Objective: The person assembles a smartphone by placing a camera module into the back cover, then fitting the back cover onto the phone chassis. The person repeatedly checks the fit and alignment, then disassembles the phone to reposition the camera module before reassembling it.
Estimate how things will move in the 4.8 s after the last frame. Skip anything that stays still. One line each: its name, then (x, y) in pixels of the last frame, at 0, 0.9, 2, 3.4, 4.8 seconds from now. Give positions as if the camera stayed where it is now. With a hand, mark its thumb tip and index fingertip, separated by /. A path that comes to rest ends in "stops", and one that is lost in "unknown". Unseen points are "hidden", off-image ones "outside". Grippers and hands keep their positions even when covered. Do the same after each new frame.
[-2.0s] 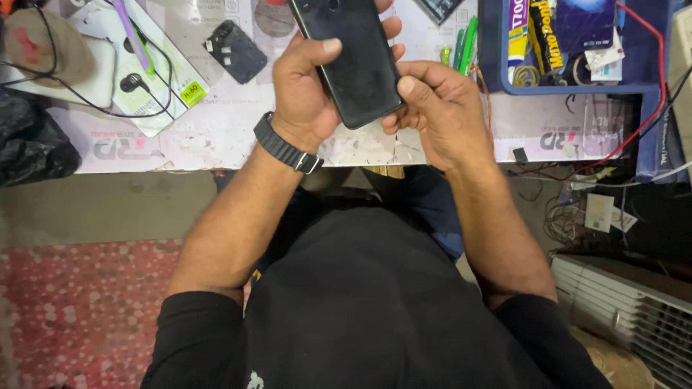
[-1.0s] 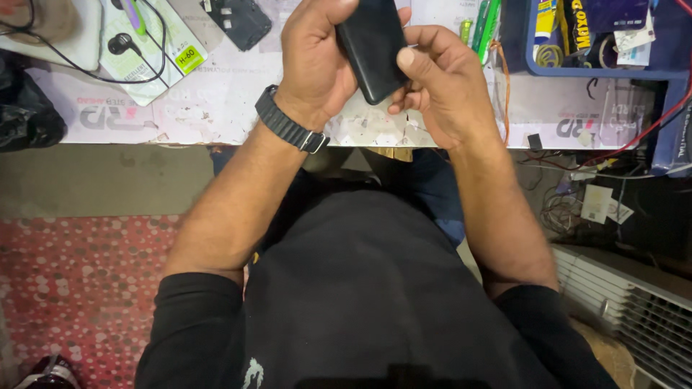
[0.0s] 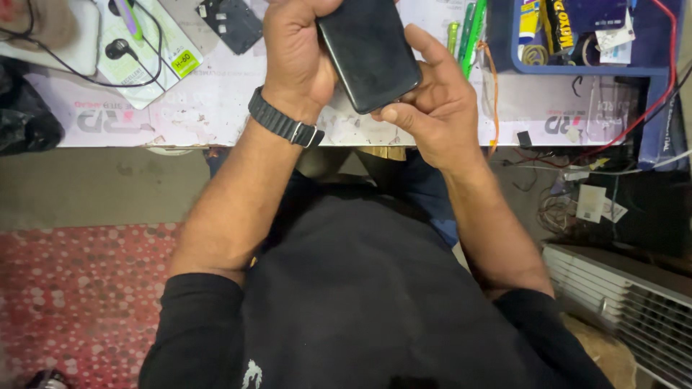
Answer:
smartphone chassis: (365, 45) (366, 48) (375, 32) (361, 25) (261, 93)
black phone back cover: (367, 45) (385, 46) (392, 27) (375, 12) (363, 19)
left hand: outside (348, 10)/outside (379, 14)/outside outside (250, 93)/(261, 32)
right hand: (384, 110)/(408, 29) (388, 94)/(387, 65) (369, 111)/(431, 40) (361, 94)/(399, 27) (368, 71)/(396, 15)

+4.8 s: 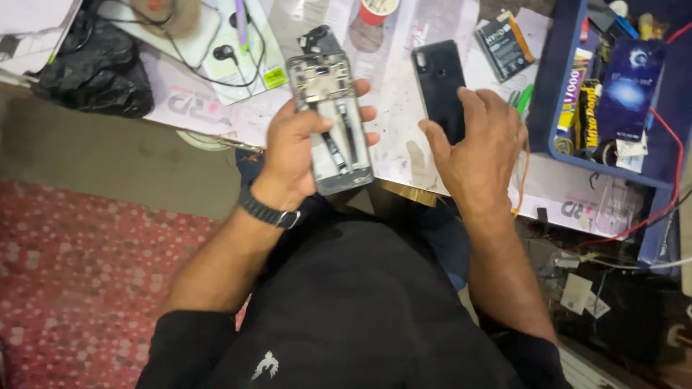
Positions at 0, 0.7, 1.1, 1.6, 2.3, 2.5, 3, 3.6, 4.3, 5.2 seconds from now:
smartphone chassis: (331, 124) (276, 107) (371, 112) (390, 111) (396, 126) (396, 126) (398, 130) (398, 129) (386, 104) (389, 102)
black phone back cover: (441, 92) (447, 86) (447, 86) (447, 86) (447, 86) (447, 86) (447, 86) (447, 86) (447, 86) (458, 89)
small black camera module plate: (319, 42) (334, 55) (426, 100) (425, 107) (418, 88) (417, 87) (417, 89) (416, 88) (395, 61) (395, 56)
left hand: (324, 122)/(345, 77) (243, 79)/(290, 59) (373, 85)/(396, 78) (405, 108)/(415, 81) (373, 61)/(435, 94) (374, 63)/(435, 95) (407, 100)/(429, 99) (412, 102)/(429, 104) (389, 70)/(411, 66) (388, 65)/(413, 61)
right hand: (422, 129)/(460, 92) (341, 62)/(350, 40) (437, 106)/(449, 89) (426, 141)/(446, 103) (426, 126)/(436, 87) (426, 125)/(435, 86) (431, 125)/(438, 93) (416, 118)/(431, 71) (432, 128)/(469, 90) (461, 104)/(485, 98)

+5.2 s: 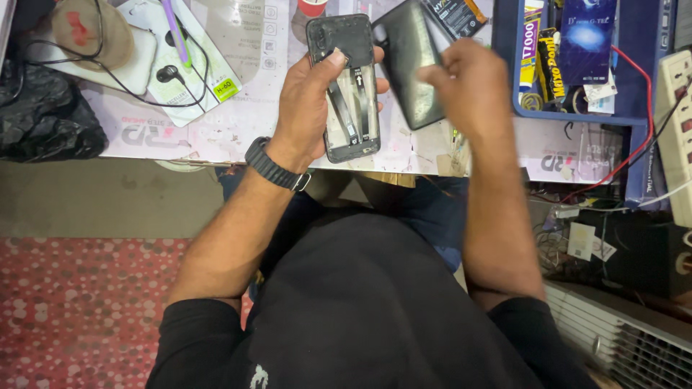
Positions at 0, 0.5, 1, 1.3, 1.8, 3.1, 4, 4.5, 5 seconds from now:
smartphone chassis: (345, 89) (339, 103) (340, 100) (335, 91) (341, 78) (346, 74) (372, 91) (384, 70) (400, 68)
black phone back cover: (411, 63) (378, 80) (365, 73) (356, 70) (335, 70) (338, 57) (388, 78) (427, 69) (453, 71)
small black camera module plate: (341, 41) (322, 43) (318, 44) (314, 42) hidden hidden hidden hidden hidden
left hand: (334, 52)/(361, 43) (359, 60)/(365, 44) (355, 59)/(358, 44) (288, 33)/(351, 24) (279, 41)/(352, 23) (343, 66)/(356, 25) (369, 69)/(376, 64) (374, 74)/(370, 71) (382, 82)/(372, 88)
right hand: (423, 76)/(446, 65) (397, 94)/(407, 72) (366, 141)/(399, 76) (366, 137)/(393, 74) (351, 140)/(370, 78) (347, 141)/(368, 80) (397, 44)/(394, 40) (411, 105)/(404, 110) (416, 128)/(415, 108)

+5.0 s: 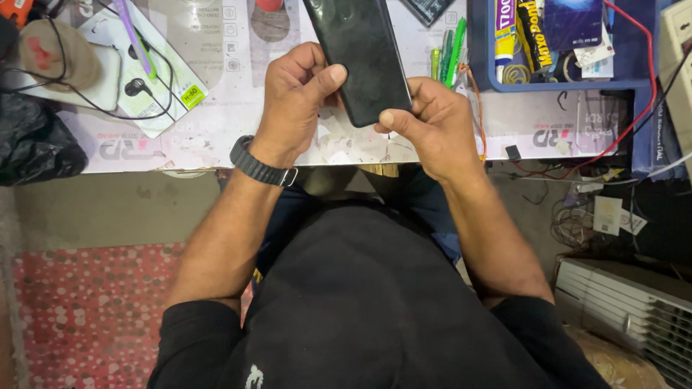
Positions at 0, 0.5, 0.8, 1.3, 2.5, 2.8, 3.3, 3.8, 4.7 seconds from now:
smartphone chassis: (359, 52) (354, 48) (357, 53) (350, 52) (364, 95) (360, 94) (346, 101) (343, 103) (349, 98)
black phone back cover: (359, 52) (354, 48) (357, 53) (349, 52) (363, 96) (359, 95) (345, 102) (342, 104) (348, 99)
left hand: (341, 69)/(334, 77) (336, 63)/(338, 67) (338, 66)/(345, 70) (342, 73)/(351, 54) (321, 87)/(327, 68) (317, 89)/(322, 69) (329, 103)/(336, 82) (329, 112)/(334, 88) (325, 100)/(327, 80)
right hand: (383, 113)/(383, 92) (384, 118)/(382, 82) (375, 124)/(383, 81) (387, 116)/(392, 100) (411, 123)/(418, 107) (406, 119)/(413, 104) (362, 116)/(373, 95) (360, 115)/(371, 102) (368, 115)/(387, 98)

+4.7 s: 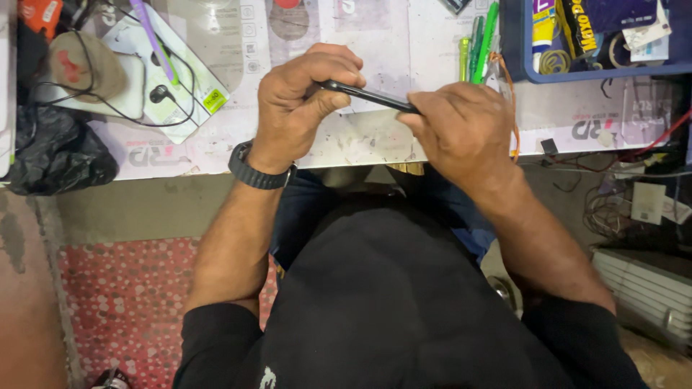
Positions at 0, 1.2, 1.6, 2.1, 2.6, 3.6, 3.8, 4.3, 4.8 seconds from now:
smartphone chassis: (376, 98) (381, 53) (385, 54) (387, 43) (411, 63) (437, 101) (431, 103) stops
black phone back cover: (375, 99) (381, 53) (385, 54) (387, 43) (408, 72) (438, 110) (431, 113) stops
left hand: (351, 103)/(353, 82) (375, 65)/(369, 38) (377, 59)/(375, 41) (379, 31)/(384, 30) (376, 88)/(347, 12) (393, 117)/(385, 86) (391, 126)/(388, 96) (391, 130)/(385, 107) (386, 128)/(378, 103)
right hand: (396, 115)/(416, 97) (443, 90)/(427, 92) (446, 87)/(429, 88) (430, 97)/(425, 67) (474, 84)/(476, 73) (490, 100)/(498, 89) (483, 102)/(490, 91) (475, 107)/(480, 94) (464, 103)/(472, 93)

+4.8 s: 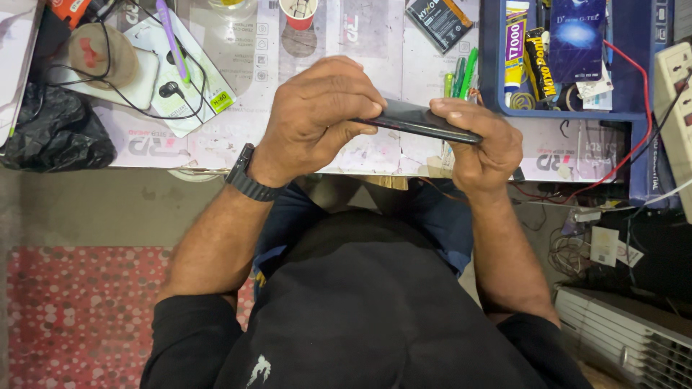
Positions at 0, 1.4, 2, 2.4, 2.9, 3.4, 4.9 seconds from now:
smartphone chassis: (415, 120) (400, 123) (398, 127) (399, 106) (387, 76) (399, 94) (367, 52)
black phone back cover: (415, 128) (398, 132) (398, 136) (397, 114) (387, 76) (399, 96) (367, 52)
left hand: (379, 134)/(374, 111) (374, 128)/(376, 113) (386, 145)/(385, 120) (393, 135)/(360, 73) (362, 74)/(365, 79) (385, 103)/(385, 88) (380, 72)/(367, 43)
right hand: (445, 124)/(452, 116) (422, 131)/(426, 116) (416, 135)/(422, 119) (421, 120)/(433, 107) (390, 115)/(416, 83) (401, 87)/(406, 81) (407, 83)/(399, 79)

